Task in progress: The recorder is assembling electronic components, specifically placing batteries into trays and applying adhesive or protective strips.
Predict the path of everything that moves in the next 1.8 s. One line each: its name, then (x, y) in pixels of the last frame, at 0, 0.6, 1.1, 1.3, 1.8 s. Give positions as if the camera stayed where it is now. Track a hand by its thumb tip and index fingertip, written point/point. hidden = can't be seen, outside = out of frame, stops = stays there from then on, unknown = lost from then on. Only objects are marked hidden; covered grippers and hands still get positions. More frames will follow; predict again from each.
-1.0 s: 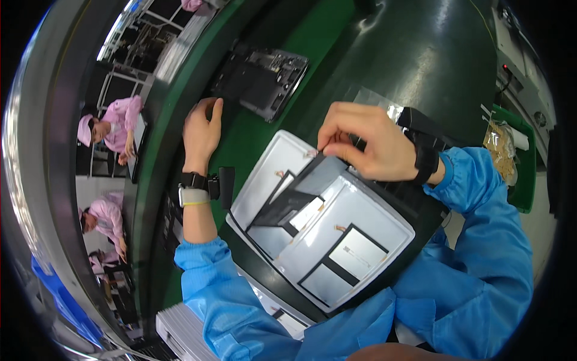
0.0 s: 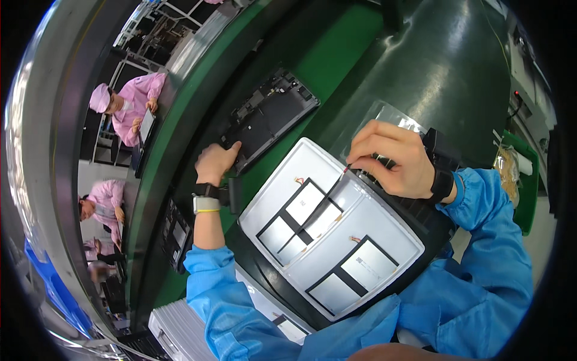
black and silver battery pack: (314, 215) (268, 65) (251, 135) (254, 137) (249, 147)
open black tablet chassis: (266, 117) (253, 141) (253, 141) (253, 141) (249, 150)
left hand: (244, 147)/(233, 164) (261, 125)/(263, 128) (235, 177)/(209, 143) (251, 176)/(218, 138) (248, 177)/(222, 140)
right hand: (358, 164)/(356, 161) (297, 19)/(295, 15) (261, 94)/(261, 92) (265, 100)/(266, 97) (284, 148)/(260, 107)

